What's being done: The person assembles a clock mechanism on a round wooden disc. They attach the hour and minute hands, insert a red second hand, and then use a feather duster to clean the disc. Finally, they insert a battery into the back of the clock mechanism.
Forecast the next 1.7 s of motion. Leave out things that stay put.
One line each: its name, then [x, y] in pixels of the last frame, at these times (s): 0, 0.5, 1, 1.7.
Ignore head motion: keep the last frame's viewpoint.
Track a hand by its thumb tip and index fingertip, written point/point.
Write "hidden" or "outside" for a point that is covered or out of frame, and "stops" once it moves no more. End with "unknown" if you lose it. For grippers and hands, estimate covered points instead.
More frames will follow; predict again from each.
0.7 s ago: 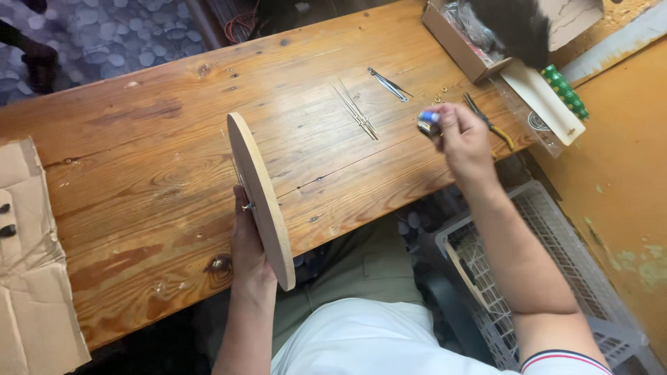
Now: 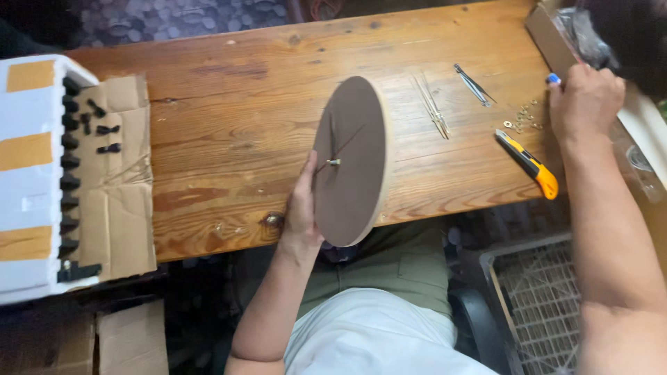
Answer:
round wooden clock disc: [351, 161] [333, 153] [340, 151] [340, 158]
blue and white battery: [553, 80] [544, 89] [523, 109] [523, 109]
left hand: [315, 158]/[347, 149] [287, 158]/[314, 147] [284, 158]/[307, 144] [288, 157]/[307, 149]
right hand: [551, 83]/[574, 85] [552, 81]/[560, 77] [415, 145]/[419, 103] [411, 141]/[395, 115]

